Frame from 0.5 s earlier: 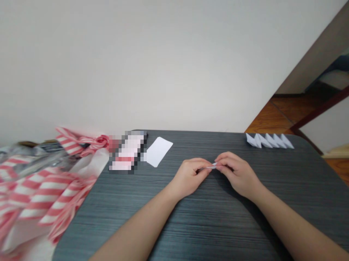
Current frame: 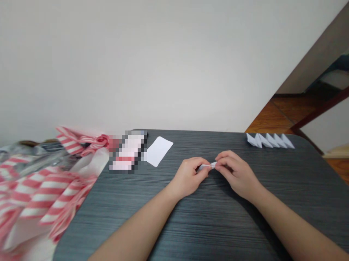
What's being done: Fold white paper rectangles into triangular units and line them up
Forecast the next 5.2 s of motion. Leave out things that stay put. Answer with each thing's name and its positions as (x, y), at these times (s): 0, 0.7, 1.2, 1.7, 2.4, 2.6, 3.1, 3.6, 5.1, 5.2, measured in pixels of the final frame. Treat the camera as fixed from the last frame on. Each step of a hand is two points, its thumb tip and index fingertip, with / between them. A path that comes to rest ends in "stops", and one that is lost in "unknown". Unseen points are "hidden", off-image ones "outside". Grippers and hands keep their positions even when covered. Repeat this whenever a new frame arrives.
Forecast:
right hand: (217, 166)/(216, 169) (216, 167)/(216, 160) (214, 169)/(214, 172) (215, 168)/(216, 175) (218, 170)/(212, 175) (218, 172)/(211, 177) (216, 169)/(217, 180) (215, 172)/(217, 181) (222, 165)/(224, 174) (221, 166)/(224, 175)

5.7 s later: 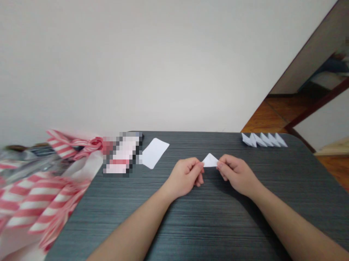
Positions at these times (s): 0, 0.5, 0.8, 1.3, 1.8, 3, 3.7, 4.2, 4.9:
small folded white paper: (210, 161) (210, 167) (211, 170) (212, 170) (212, 169) (210, 164) (211, 170) (208, 176) (209, 174)
left hand: (205, 164)/(204, 174) (211, 172)/(213, 161) (212, 173)/(213, 167) (213, 174)/(216, 169) (216, 177)/(216, 173) (204, 166)/(204, 159) (210, 168)/(210, 168) (209, 168)/(206, 178) (210, 168)/(206, 181)
right hand: (218, 165)/(222, 173) (217, 167)/(223, 177) (215, 165)/(218, 173) (212, 172)/(213, 172) (212, 172)/(213, 174) (217, 167)/(208, 167) (209, 172)/(211, 176) (207, 172)/(213, 185) (211, 170)/(214, 181)

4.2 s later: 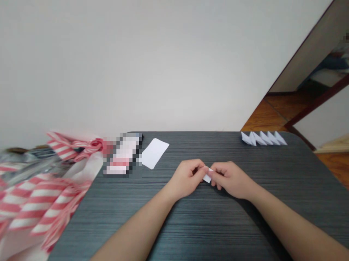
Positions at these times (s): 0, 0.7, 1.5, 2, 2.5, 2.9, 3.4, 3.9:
small folded white paper: (208, 176) (209, 174) (212, 174) (210, 166) (210, 168) (209, 172) (207, 171) (205, 172)
right hand: (207, 173)/(213, 185) (210, 170)/(214, 181) (212, 166)/(214, 175) (209, 171)/(214, 179) (209, 172)/(213, 181) (208, 173)/(214, 182) (208, 175)/(212, 180) (210, 176)/(208, 177)

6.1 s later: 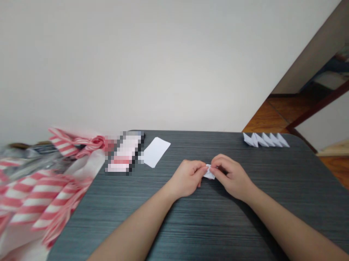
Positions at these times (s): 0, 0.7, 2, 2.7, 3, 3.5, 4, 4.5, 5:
left hand: (209, 168)/(203, 182) (210, 169)/(213, 180) (207, 169)/(209, 179) (209, 168)/(208, 181) (207, 167)/(204, 179) (208, 168)/(204, 180) (209, 168)/(203, 179) (209, 169)/(205, 180) (207, 167)/(203, 178)
right hand: (212, 169)/(213, 174) (212, 167)/(213, 168) (215, 168)/(217, 175) (213, 168)/(218, 177) (214, 166)/(219, 175) (212, 169)/(216, 178) (212, 169)/(217, 179) (211, 170)/(216, 180) (214, 168)/(219, 178)

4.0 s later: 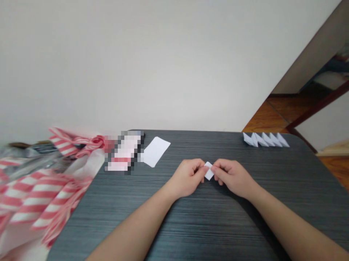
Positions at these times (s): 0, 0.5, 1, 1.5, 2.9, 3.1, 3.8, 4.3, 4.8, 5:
right hand: (212, 169)/(216, 179) (211, 169)/(216, 180) (214, 168)/(219, 178) (220, 162)/(214, 163) (212, 170)/(209, 167) (212, 170)/(207, 168) (214, 171)/(212, 174) (215, 167)/(214, 171) (213, 167)/(214, 174) (213, 168)/(217, 177)

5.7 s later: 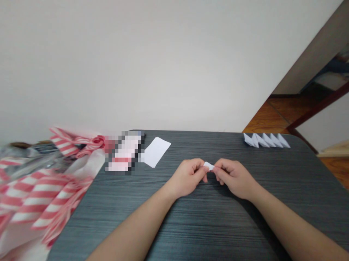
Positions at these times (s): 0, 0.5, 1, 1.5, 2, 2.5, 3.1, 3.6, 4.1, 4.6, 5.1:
small folded white paper: (209, 166) (209, 167) (210, 164) (212, 164) (211, 165) (212, 162) (212, 165) (209, 169) (211, 172) (210, 173) (209, 174)

